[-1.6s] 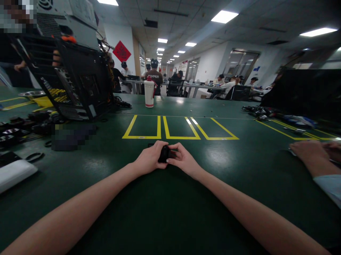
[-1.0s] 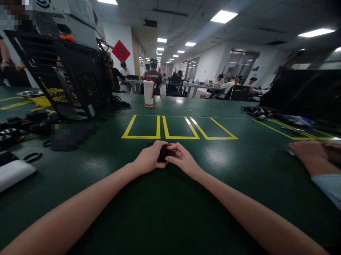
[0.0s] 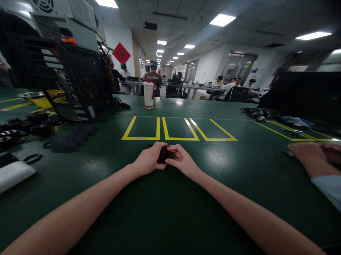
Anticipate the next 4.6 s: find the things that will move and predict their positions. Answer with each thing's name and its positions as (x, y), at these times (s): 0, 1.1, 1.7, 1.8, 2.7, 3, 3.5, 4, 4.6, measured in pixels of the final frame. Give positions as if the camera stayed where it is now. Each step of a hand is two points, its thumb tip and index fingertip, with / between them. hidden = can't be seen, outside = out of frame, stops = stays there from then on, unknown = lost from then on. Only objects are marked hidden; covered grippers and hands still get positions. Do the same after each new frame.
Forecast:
black computer mouse: (163, 154) (162, 154) (162, 154) (162, 154) (162, 153) (160, 149) (160, 148) (169, 180) (172, 177)
left hand: (165, 165)/(166, 145) (166, 165)/(166, 145) (166, 165)/(166, 145) (167, 164)/(166, 145) (166, 164)/(165, 144) (166, 156)/(162, 142) (167, 156)/(164, 141) (172, 196)/(180, 165) (178, 193)/(184, 167)
right hand: (167, 161)/(168, 151) (168, 160)/(169, 151) (169, 159)/(168, 150) (169, 159)/(168, 148) (169, 161)/(168, 150) (167, 163)/(169, 149) (170, 162)/(170, 149) (175, 187)/(171, 162) (177, 183)/(176, 160)

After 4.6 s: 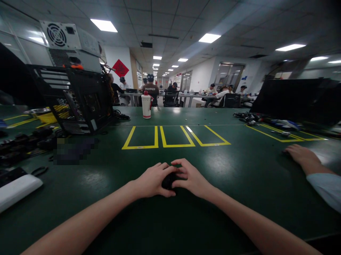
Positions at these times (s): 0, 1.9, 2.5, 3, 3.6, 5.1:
black computer mouse: (169, 181) (85, 201) (163, 150) (165, 157) (163, 160) (162, 160)
left hand: (175, 195)/(179, 171) (90, 202)/(95, 190) (167, 155)/(167, 142) (169, 164)/(168, 147) (165, 168)/(168, 152) (164, 168)/(168, 153)
right hand: (174, 185)/(172, 165) (189, 164)/(187, 163) (172, 151)/(171, 148) (169, 159)/(167, 150) (167, 162)/(166, 156) (166, 166)/(166, 156)

